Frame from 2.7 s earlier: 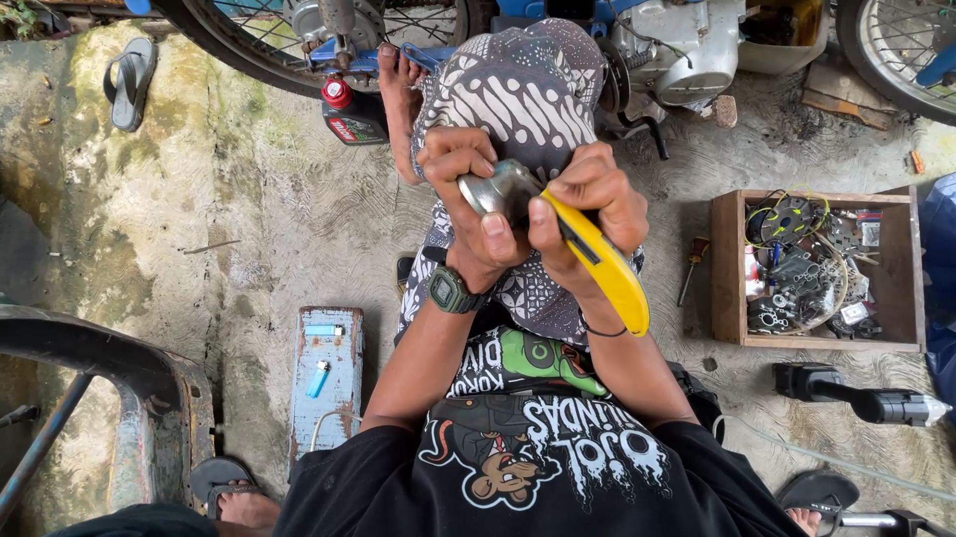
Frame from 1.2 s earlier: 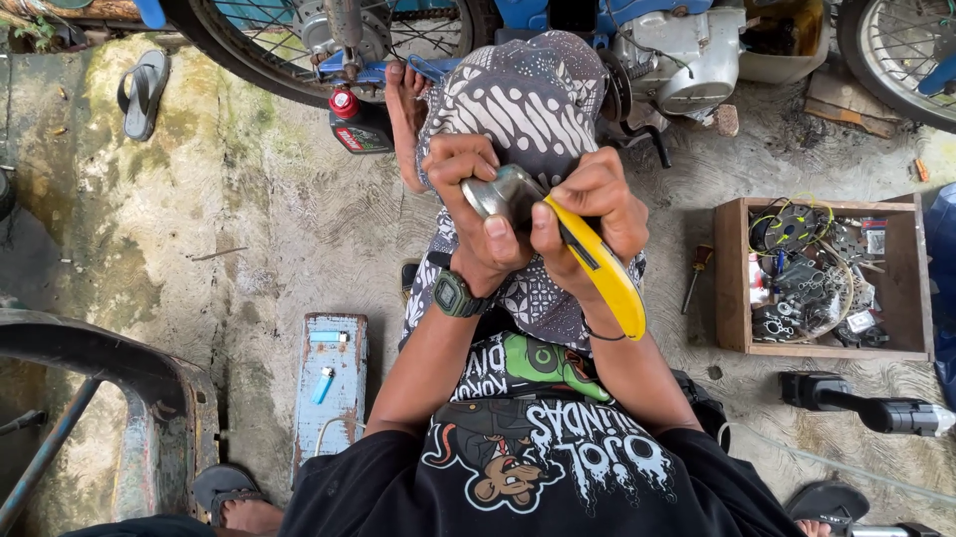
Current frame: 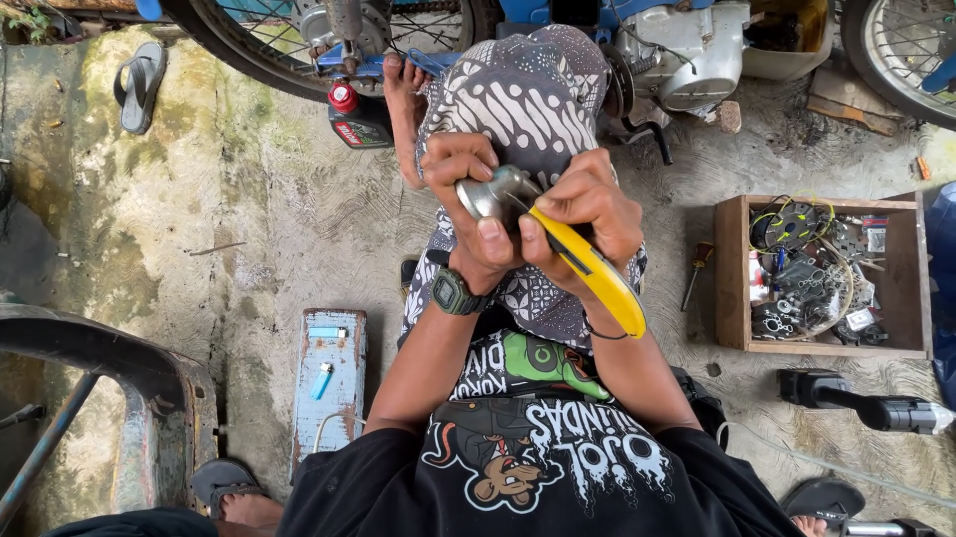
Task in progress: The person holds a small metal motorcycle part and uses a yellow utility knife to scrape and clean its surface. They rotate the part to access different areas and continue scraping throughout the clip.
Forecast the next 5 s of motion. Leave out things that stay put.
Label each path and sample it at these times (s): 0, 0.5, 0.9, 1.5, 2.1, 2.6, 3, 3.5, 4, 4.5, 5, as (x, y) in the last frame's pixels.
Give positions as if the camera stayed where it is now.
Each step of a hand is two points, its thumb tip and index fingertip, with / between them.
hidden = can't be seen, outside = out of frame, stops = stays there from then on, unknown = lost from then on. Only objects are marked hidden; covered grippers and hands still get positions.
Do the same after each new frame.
yellow utility knife: (590, 267) (586, 264) (586, 263) (590, 258) (586, 260) (596, 258) (593, 266) (592, 268) (586, 266) (582, 267) (611, 253)
left hand: (496, 220)/(485, 177) (494, 215)/(481, 171) (494, 211)/(481, 169) (498, 205)/(480, 167) (496, 202)/(478, 162) (498, 210)/(485, 169) (516, 208)/(485, 177) (498, 219)/(485, 178) (492, 213)/(484, 169) (491, 210)/(483, 166) (475, 202)/(480, 158)
right hand: (523, 213)/(538, 207) (516, 213)/(534, 206) (516, 209)/(531, 202) (529, 196)/(541, 194) (523, 199)/(535, 194) (534, 196)/(545, 191) (531, 201)/(542, 196) (532, 205)/(544, 200) (524, 202)/(538, 202) (516, 207)/(530, 205) (553, 199)/(577, 187)

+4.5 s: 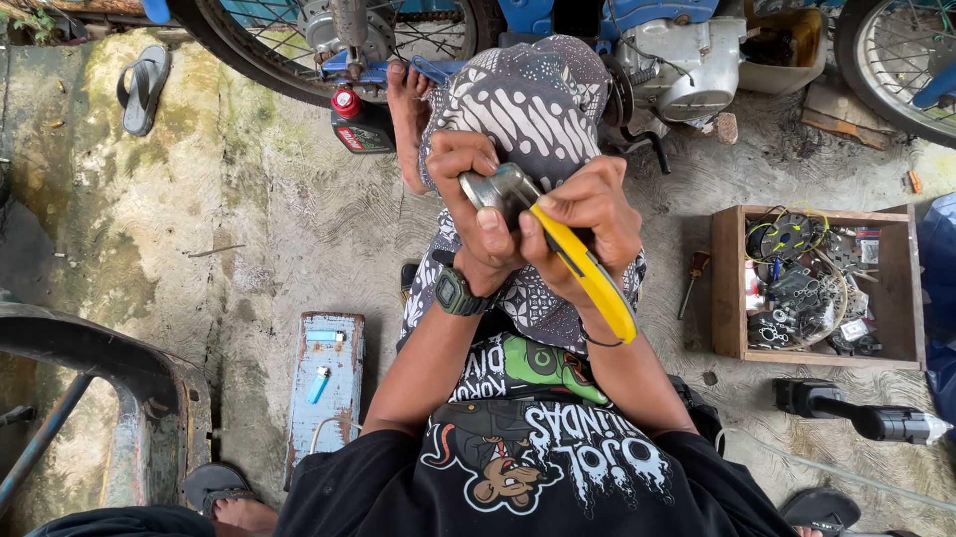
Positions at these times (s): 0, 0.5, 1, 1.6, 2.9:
yellow utility knife: (586, 268) (614, 256) (587, 258) (574, 260) (573, 262)
left hand: (497, 211)/(489, 169) (482, 203)/(487, 160) (469, 193)/(478, 153) (472, 189)/(480, 150) (465, 186)/(475, 153)
right hand: (522, 209)/(536, 208) (558, 202)/(582, 191) (539, 221)/(560, 201) (528, 227)/(544, 206) (528, 226)/(542, 206)

